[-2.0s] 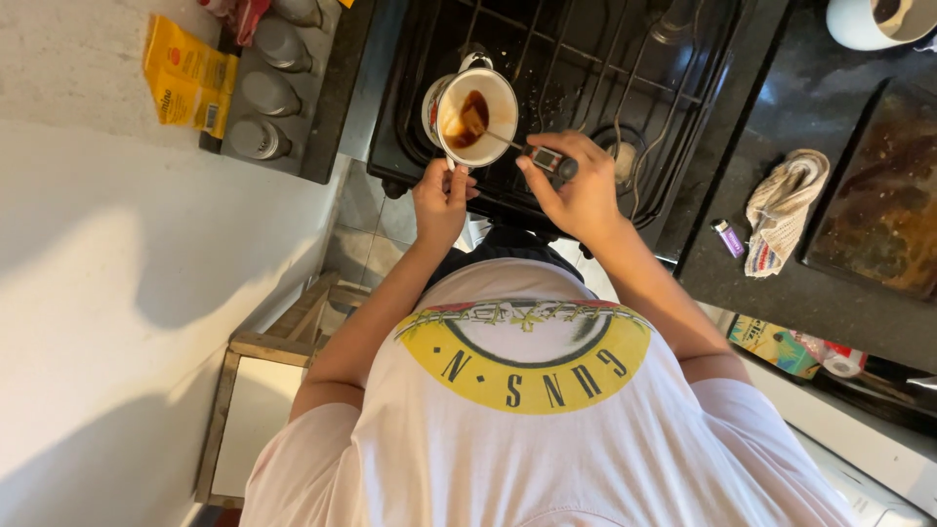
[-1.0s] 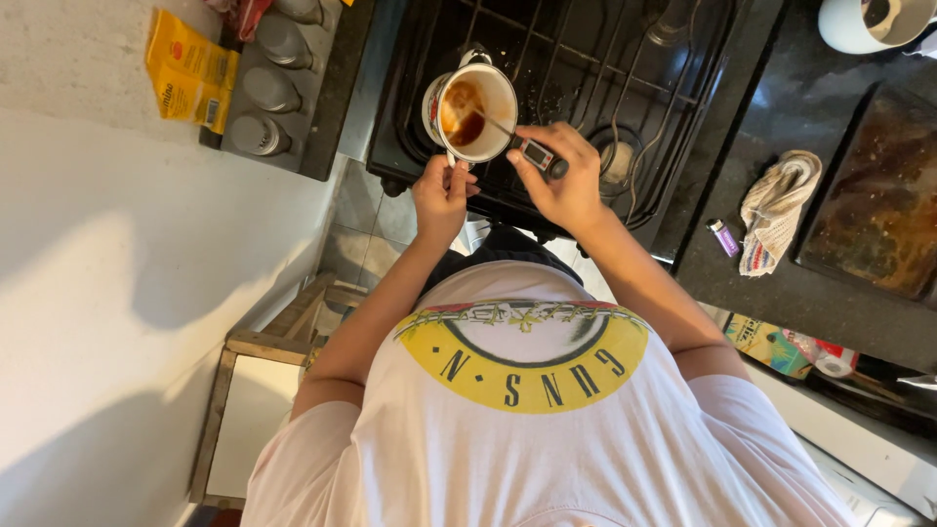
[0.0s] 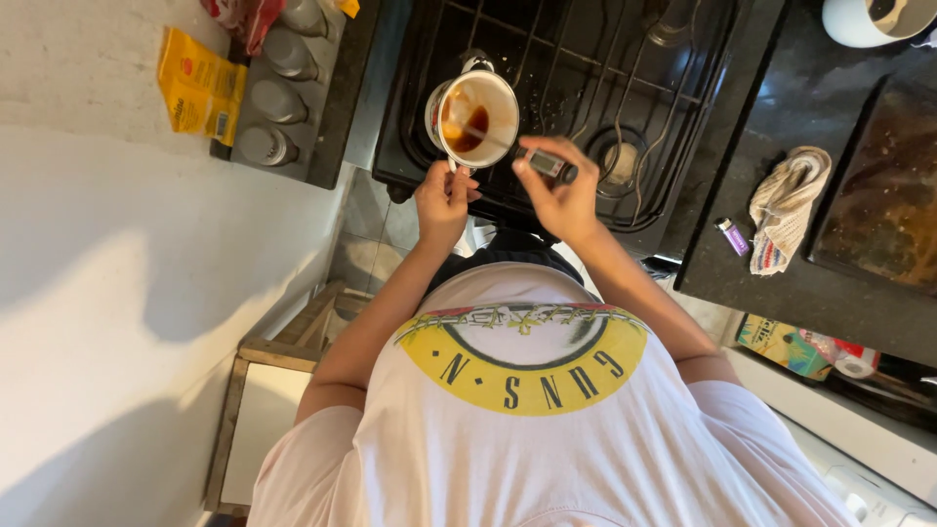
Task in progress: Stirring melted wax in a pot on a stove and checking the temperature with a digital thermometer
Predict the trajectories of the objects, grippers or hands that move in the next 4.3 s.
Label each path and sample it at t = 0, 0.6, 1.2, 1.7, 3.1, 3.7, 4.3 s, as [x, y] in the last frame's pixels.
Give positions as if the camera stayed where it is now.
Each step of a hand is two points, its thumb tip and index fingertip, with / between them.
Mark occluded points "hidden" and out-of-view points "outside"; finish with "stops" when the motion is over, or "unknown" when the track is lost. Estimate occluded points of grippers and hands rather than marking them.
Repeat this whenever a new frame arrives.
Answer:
digital probe thermometer: [540, 160] [556, 154] [540, 166] [566, 166] [559, 143] [523, 157] [564, 164]
right hand: [514, 163]/[520, 145] [536, 150]/[542, 135] [519, 166]/[527, 150] [545, 164]/[552, 153] [543, 136]/[547, 127] [502, 156]/[509, 141] [546, 160]/[550, 151]

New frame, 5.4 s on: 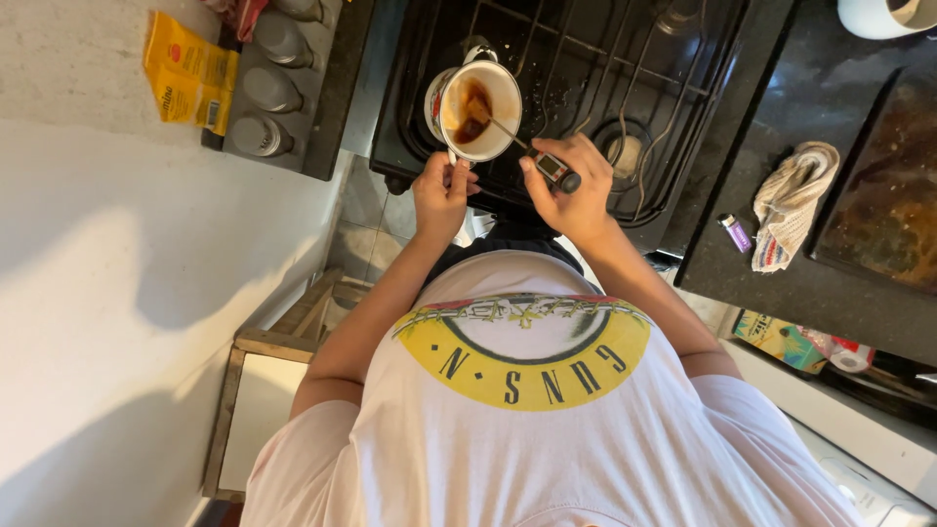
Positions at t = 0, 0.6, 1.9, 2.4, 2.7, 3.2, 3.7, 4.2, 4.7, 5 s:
digital probe thermometer: [545, 162] [547, 154] [561, 143] [548, 162] [546, 162] [543, 158] [553, 160] stops
right hand: [524, 158]/[530, 142] [527, 152]/[534, 141] [545, 141]/[549, 128] [529, 159]/[535, 146] [528, 155]/[534, 141] [523, 153]/[530, 140] [533, 154]/[537, 142] [529, 160]/[535, 145] [531, 153]/[537, 140] [534, 152]/[538, 138]

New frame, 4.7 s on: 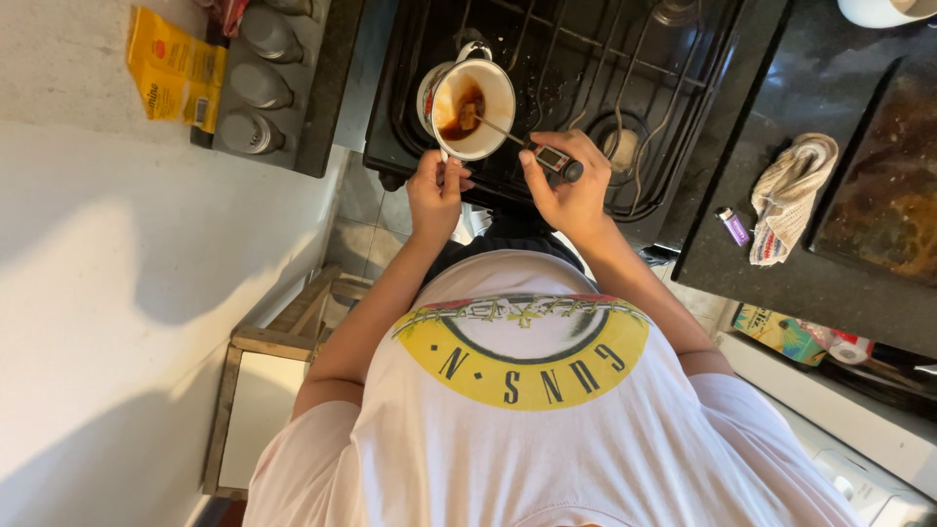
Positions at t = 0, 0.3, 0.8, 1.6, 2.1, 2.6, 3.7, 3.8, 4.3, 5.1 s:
digital probe thermometer: [546, 155] [546, 151] [511, 122] [477, 109] [476, 109] [535, 137] [529, 149] [542, 136] stops
right hand: [526, 148]/[532, 135] [528, 146]/[532, 132] [488, 127]/[502, 108] [456, 117]/[468, 100] [456, 119]/[472, 104] [514, 138]/[519, 119] [509, 152]/[515, 131] [523, 134]/[527, 116] [520, 139]/[526, 120] [517, 141]/[522, 123]

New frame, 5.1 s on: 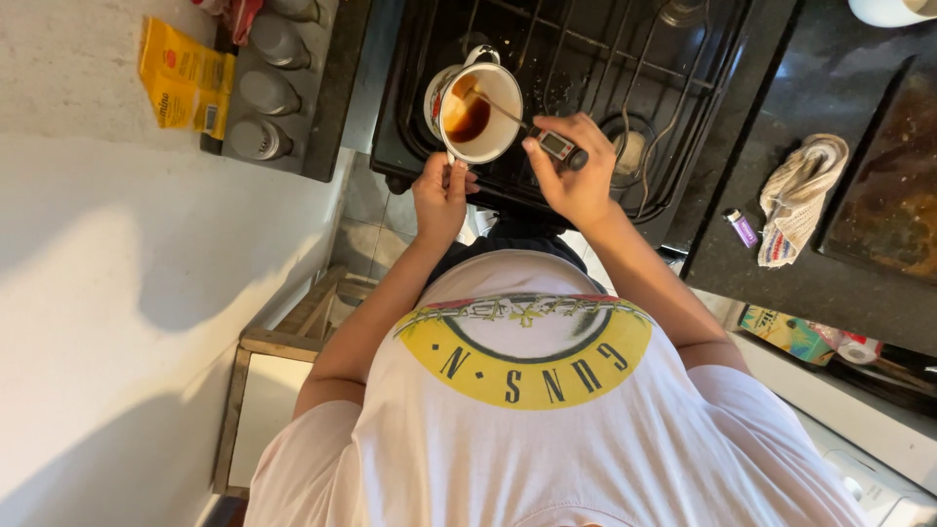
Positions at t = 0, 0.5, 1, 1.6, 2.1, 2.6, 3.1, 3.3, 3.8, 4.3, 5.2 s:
digital probe thermometer: [548, 141] [544, 140] [551, 125] [540, 117] [547, 115] [546, 115] [550, 114] [537, 112] [542, 106] [546, 105] [551, 112]
right hand: [523, 144]/[529, 126] [526, 133]/[529, 116] [531, 122]/[539, 105] [520, 120]/[532, 103] [524, 118]/[539, 99] [522, 120]/[538, 98] [528, 114]/[542, 100] [513, 115]/[526, 100] [517, 108]/[531, 97] [523, 109]/[538, 92] [527, 114]/[541, 98]

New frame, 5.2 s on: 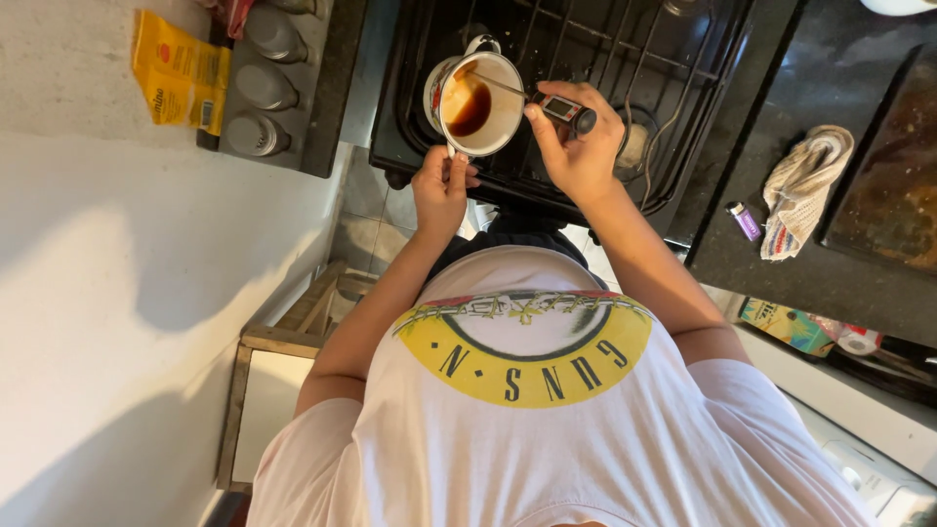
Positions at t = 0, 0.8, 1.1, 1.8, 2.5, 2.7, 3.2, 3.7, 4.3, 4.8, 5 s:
digital probe thermometer: [553, 105] [552, 107] [549, 136] [551, 107] [553, 103] [553, 103] [553, 101] [555, 102] [542, 122] [559, 92] [555, 93]
right hand: [529, 108]/[543, 91] [528, 109]/[542, 92] [525, 134]/[535, 117] [527, 110]/[540, 92] [530, 106]/[543, 87] [530, 106]/[543, 90] [530, 105]/[542, 90] [532, 106]/[546, 92] [521, 126]/[532, 108] [535, 93]/[548, 79] [530, 95]/[540, 90]

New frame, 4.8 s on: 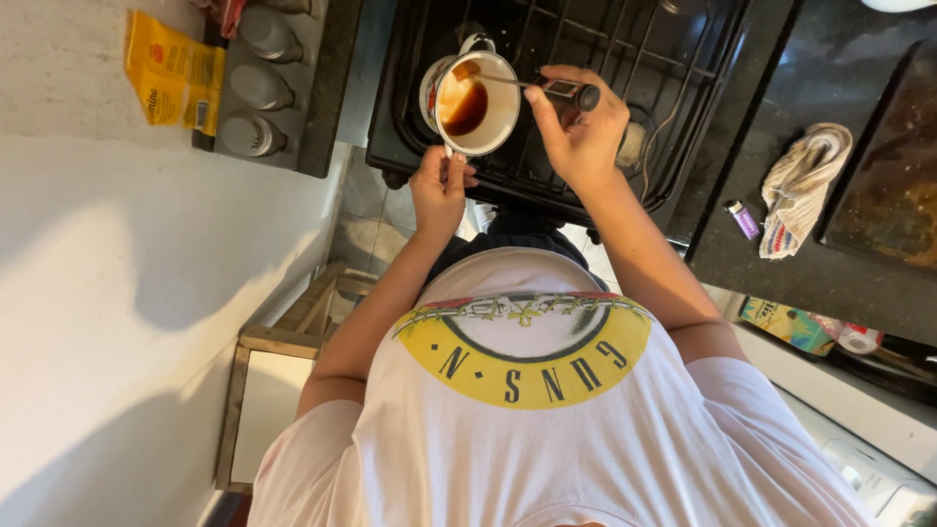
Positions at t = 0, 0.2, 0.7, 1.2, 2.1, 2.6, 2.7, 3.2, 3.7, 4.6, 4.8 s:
digital probe thermometer: [555, 89] [551, 90] [551, 91] [527, 117] [552, 93] [536, 105] [546, 95] [545, 105] [550, 100] [555, 105] [553, 109]
right hand: [531, 90]/[544, 76] [526, 92]/[536, 87] [527, 92]/[539, 80] [503, 120]/[512, 103] [528, 96]/[542, 82] [512, 110]/[523, 90] [523, 98]/[536, 89] [521, 109]/[530, 89] [526, 108]/[531, 96] [533, 106]/[544, 93] [528, 113]/[540, 102]

